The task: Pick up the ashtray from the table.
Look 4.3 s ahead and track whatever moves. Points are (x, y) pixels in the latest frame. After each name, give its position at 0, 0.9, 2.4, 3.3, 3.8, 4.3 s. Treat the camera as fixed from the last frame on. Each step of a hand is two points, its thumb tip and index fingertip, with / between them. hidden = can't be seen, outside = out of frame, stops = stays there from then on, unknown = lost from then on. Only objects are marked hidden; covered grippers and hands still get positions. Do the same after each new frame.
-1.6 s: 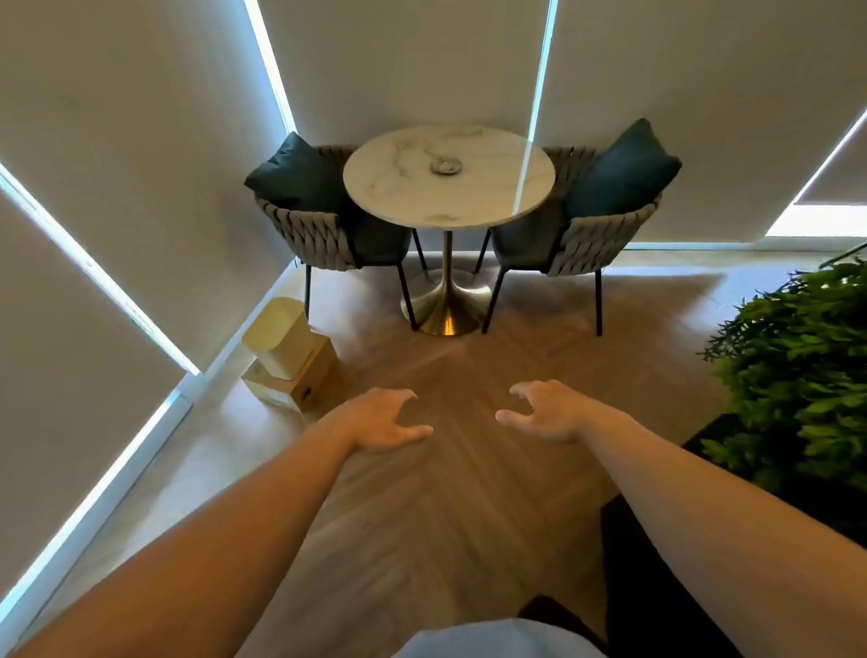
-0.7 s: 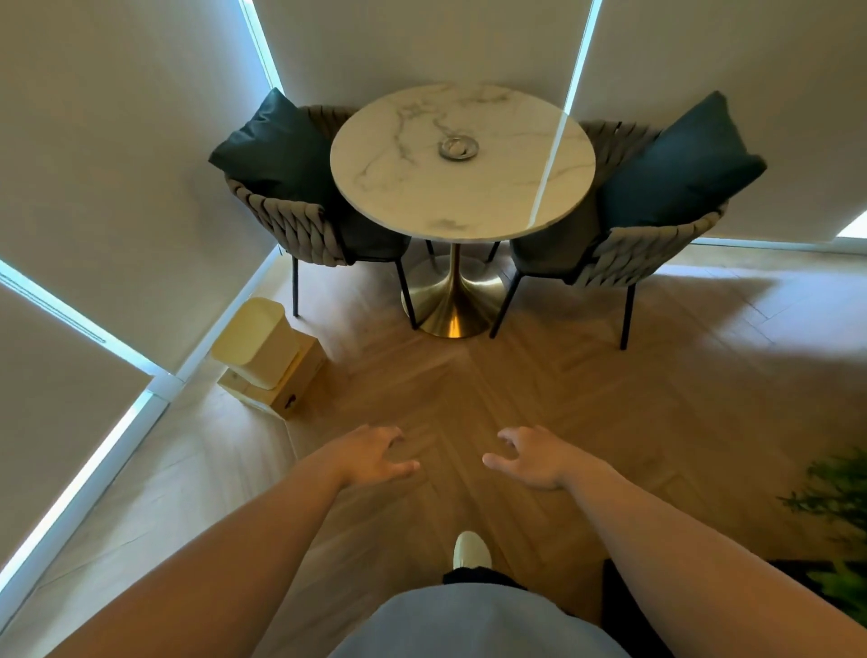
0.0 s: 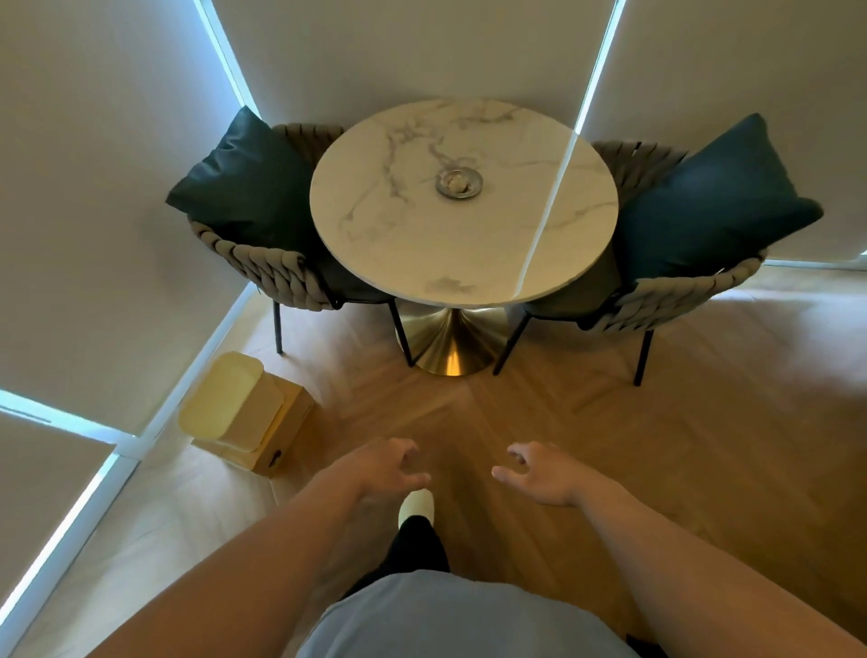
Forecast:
round metal ashtray: (459, 183) (459, 183) (460, 178) (459, 178) (457, 169) (450, 161)
left hand: (428, 478)/(416, 447) (422, 267)/(413, 264) (449, 197)/(441, 169) (455, 193)/(442, 170) (451, 189)/(439, 161) (445, 183)/(430, 153)
right hand: (493, 467)/(508, 442) (467, 262)/(482, 263) (466, 195)/(478, 171) (466, 195)/(477, 170) (463, 186)/(475, 161) (460, 180)/(466, 152)

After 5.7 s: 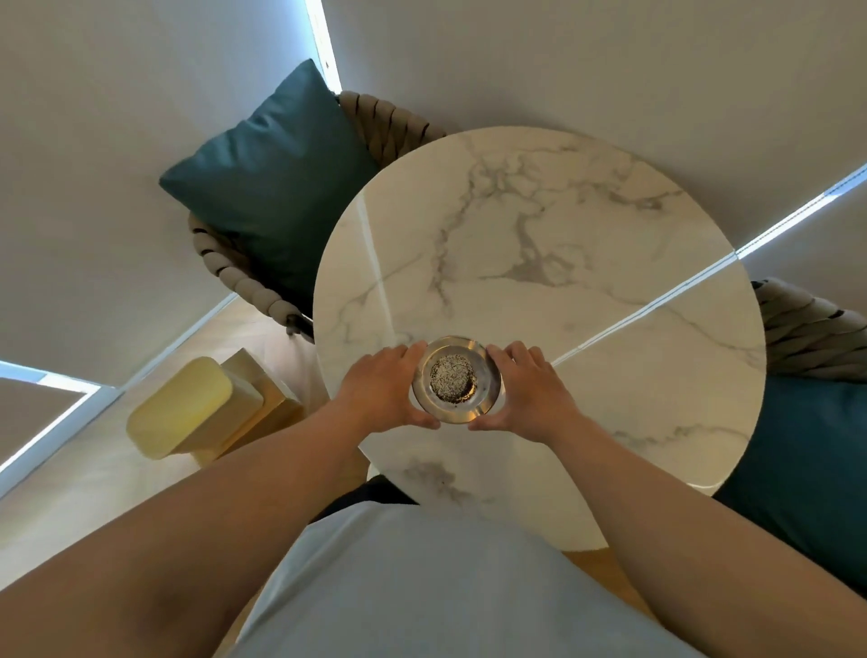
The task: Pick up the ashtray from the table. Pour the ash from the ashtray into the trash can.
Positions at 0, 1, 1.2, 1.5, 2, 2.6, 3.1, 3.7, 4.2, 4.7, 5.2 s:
round metal ashtray: (455, 380) (169, 460) (132, 470) (103, 457) (84, 420) (112, 424) (159, 410) (178, 401) (180, 388) (179, 388) (175, 396)
left hand: (442, 425)/(427, 349) (170, 516)/(139, 442) (135, 530)/(98, 459) (113, 506)/(69, 459) (98, 458)/(47, 425) (121, 457)/(83, 428) (164, 439)/(130, 410) (174, 437)/(124, 402) (182, 437)/(130, 404) stops
right hand: (465, 430)/(485, 352) (200, 498)/(199, 414) (163, 506)/(158, 426) (135, 485)/(120, 410) (114, 437)/(91, 376) (136, 445)/(120, 396) (172, 384)/(168, 383) (194, 382)/(192, 381) (199, 374)/(191, 373) (198, 378)/(189, 376) (193, 389)/(190, 390)

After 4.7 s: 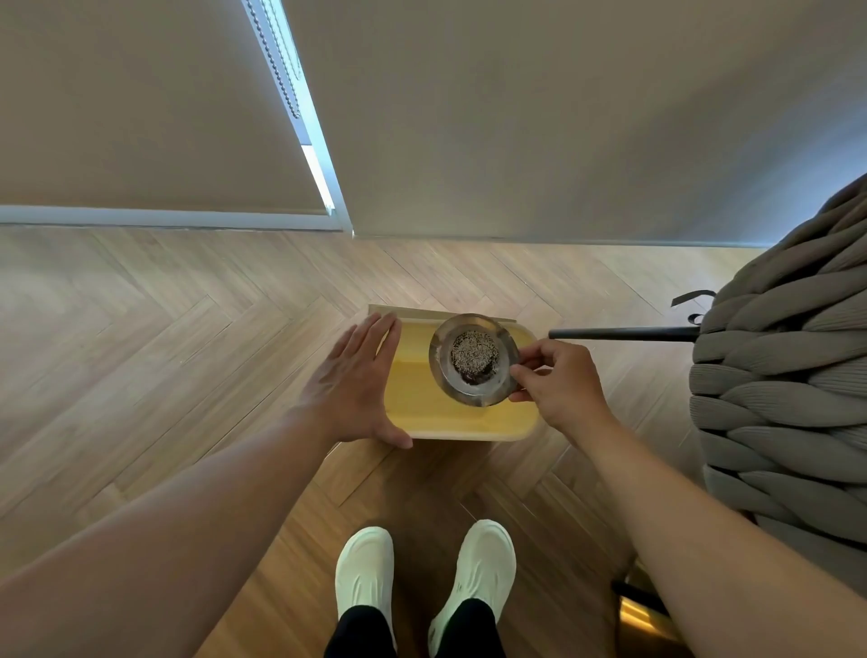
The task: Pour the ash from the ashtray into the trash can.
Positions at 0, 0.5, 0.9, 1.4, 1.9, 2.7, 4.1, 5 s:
round metal ashtray: (475, 360) (462, 368) (459, 375) (460, 376) (456, 380) (467, 378) (455, 383) (452, 390)
left hand: (418, 446)/(397, 315) (418, 444)/(396, 315) (420, 444)/(396, 313) (421, 444)/(397, 312) (420, 444)/(398, 314) (428, 441)/(403, 319) (450, 445)/(420, 342) (450, 445)/(422, 350)
right hand: (512, 371)/(512, 362) (495, 384)/(494, 385) (501, 405)/(498, 394) (497, 399)/(496, 392) (491, 396)/(491, 400) (505, 406)/(503, 398) (491, 396)/(493, 386) (467, 423)/(484, 353)

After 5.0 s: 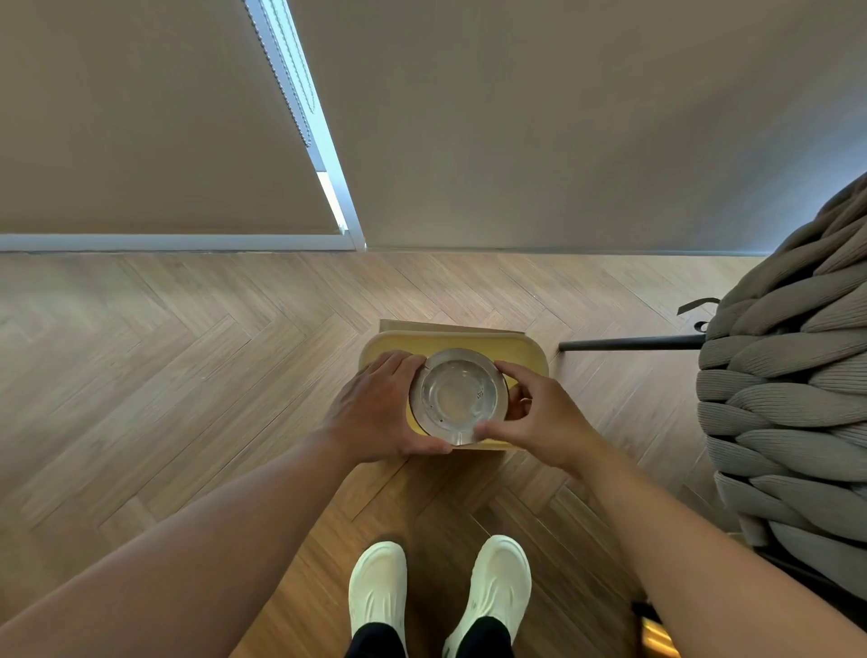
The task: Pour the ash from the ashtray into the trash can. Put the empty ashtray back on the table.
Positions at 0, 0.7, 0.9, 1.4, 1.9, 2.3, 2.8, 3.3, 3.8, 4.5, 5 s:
round metal ashtray: (458, 396) (455, 401) (457, 401) (467, 452) hidden hidden hidden hidden hidden hidden hidden
left hand: (456, 449)/(429, 359) (451, 453)/(425, 360) (450, 457)/(427, 357) (456, 557)/(425, 375) unknown
right hand: (472, 428)/(489, 361) (466, 457)/(479, 371) (468, 459)/(483, 368) (480, 560)/(506, 401) unknown

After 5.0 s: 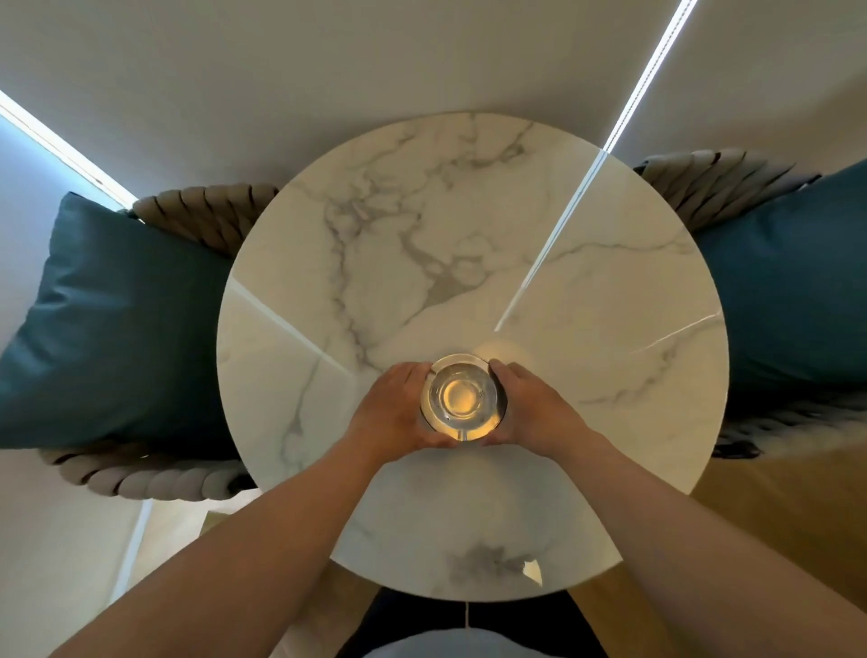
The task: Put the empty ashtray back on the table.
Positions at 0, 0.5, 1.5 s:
round metal ashtray: (462, 397) (472, 323) (470, 322)
left hand: (461, 444)/(436, 373) (472, 361)/(450, 301) (459, 361)/(436, 296)
right hand: (475, 446)/(484, 367) (490, 368)/(499, 301) (487, 364)/(499, 298)

